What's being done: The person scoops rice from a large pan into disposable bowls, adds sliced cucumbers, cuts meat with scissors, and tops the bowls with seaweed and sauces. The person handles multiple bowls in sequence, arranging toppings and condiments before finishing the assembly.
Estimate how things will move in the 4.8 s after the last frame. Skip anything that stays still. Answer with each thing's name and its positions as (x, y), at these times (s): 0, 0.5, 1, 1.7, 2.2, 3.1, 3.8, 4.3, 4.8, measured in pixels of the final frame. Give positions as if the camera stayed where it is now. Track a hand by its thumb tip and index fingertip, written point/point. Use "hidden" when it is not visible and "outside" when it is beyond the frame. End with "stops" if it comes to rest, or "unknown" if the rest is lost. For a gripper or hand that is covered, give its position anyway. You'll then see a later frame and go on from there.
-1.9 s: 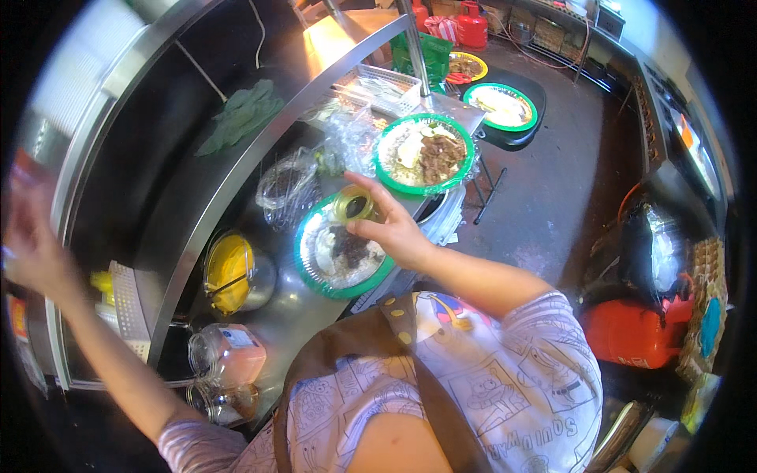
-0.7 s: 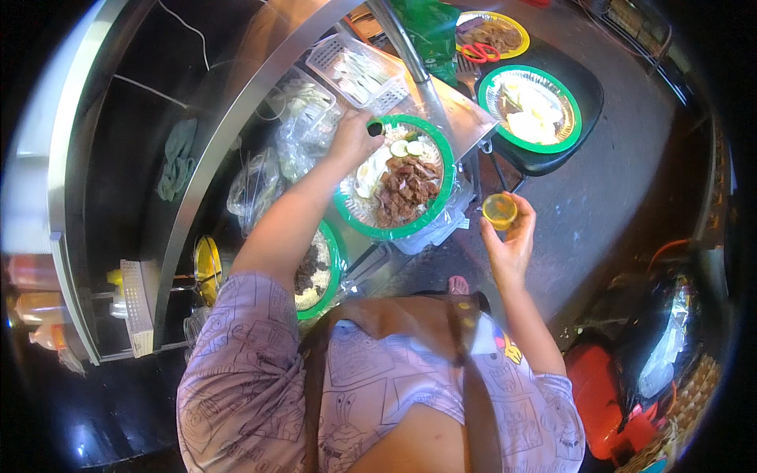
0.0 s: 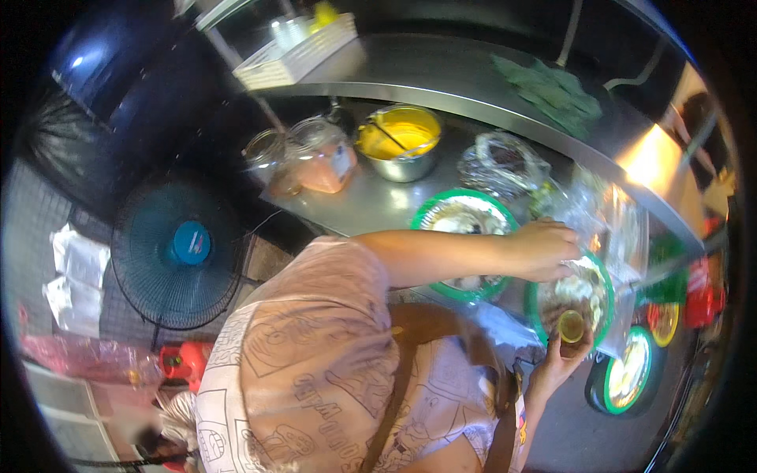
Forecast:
yellow sauce cup for chili oil: (571, 325) (436, 204) (322, 185) (246, 170) (240, 163) (220, 142) (241, 155) (303, 169) (440, 226)
clear jar of chili oil: (271, 162) (274, 165) (243, 148) (184, 133) (173, 130) (146, 137) (198, 130) (275, 170) (268, 168)
left hand: (561, 274)/(571, 258) (253, 148)/(242, 151) (224, 150)/(219, 144) (174, 138)/(154, 135) (174, 143)/(155, 143) (148, 138)/(131, 144) (180, 135)/(171, 128) (246, 162)/(242, 162) (379, 189)/(389, 157)
right hand: (557, 330)/(584, 320) (426, 220)/(446, 188) (317, 204)/(323, 168) (239, 187)/(250, 158) (227, 183)/(248, 148) (208, 164)/(229, 125) (229, 175)/(247, 147) (295, 188)/(309, 153) (419, 240)/(456, 208)

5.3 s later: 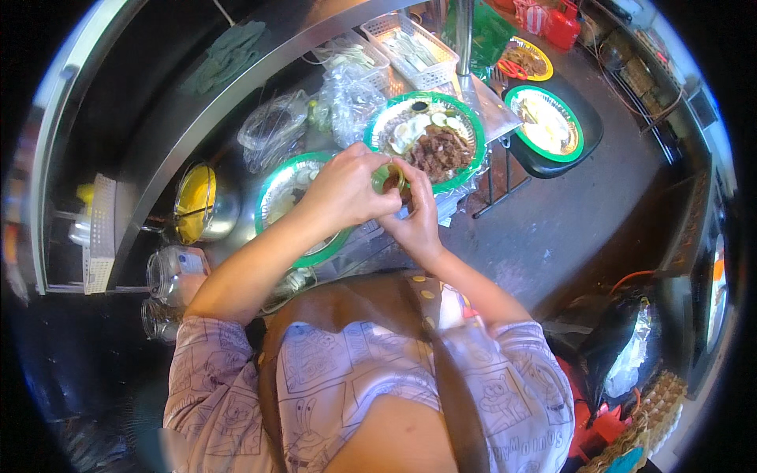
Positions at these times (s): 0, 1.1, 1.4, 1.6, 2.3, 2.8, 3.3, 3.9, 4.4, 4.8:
yellow sauce cup for chili oil: (389, 180) hidden hidden hidden hidden hidden hidden (395, 115) stops
yellow sauce cup for pink sauce: hidden (464, 181) (392, 172) (302, 194) (180, 260) (158, 260) (156, 264) (218, 233) (285, 172) hidden
small black spoon: hidden hidden hidden hidden (152, 277) (126, 302) hidden hidden hidden hidden
left hand: (392, 195)/(385, 161) (412, 122)/(404, 107) (206, 198)/(202, 190) (160, 267)/(160, 260) (162, 282)/(161, 277) (143, 314)/(139, 305) (139, 312)/(137, 305) (217, 247)/(209, 226) (293, 184)/(279, 161) (304, 189)/(291, 173)
right hand: (377, 207)/(397, 161) (441, 192)/(456, 159) (377, 190)/(386, 158) (297, 217)/(296, 182) (183, 276)/(175, 248) (160, 276)/(155, 246) (157, 276)/(150, 245) (222, 249)/(216, 210) (352, 202)/(352, 182) (405, 206)/(396, 215)

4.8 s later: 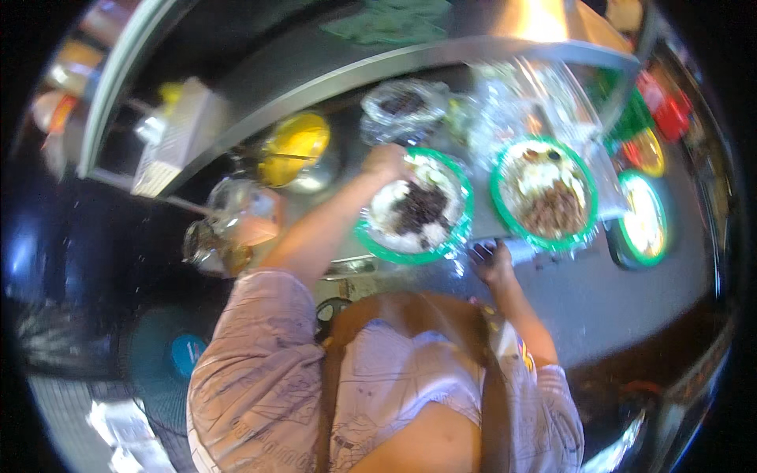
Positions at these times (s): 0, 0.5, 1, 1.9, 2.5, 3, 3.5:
short stack of yellow sauce cups: hidden hidden hidden (199, 163) (212, 158) (196, 123) (174, 87)
empty yellow sauce cup: hidden hidden hidden (207, 166) (221, 158) (257, 131) (285, 163)
left hand: (413, 181)/(405, 160) (267, 131)/(273, 121) (186, 70)/(172, 67) (197, 170)/(198, 143) (212, 166)/(206, 139) (191, 128)/(184, 110) (179, 77)/(175, 78)
right hand: (496, 239)/(484, 243) (480, 276)/(480, 274) (438, 302)/(437, 300) (212, 168)/(211, 143) (227, 165)/(225, 133) (262, 153)/(252, 127) (292, 160)/(287, 140)

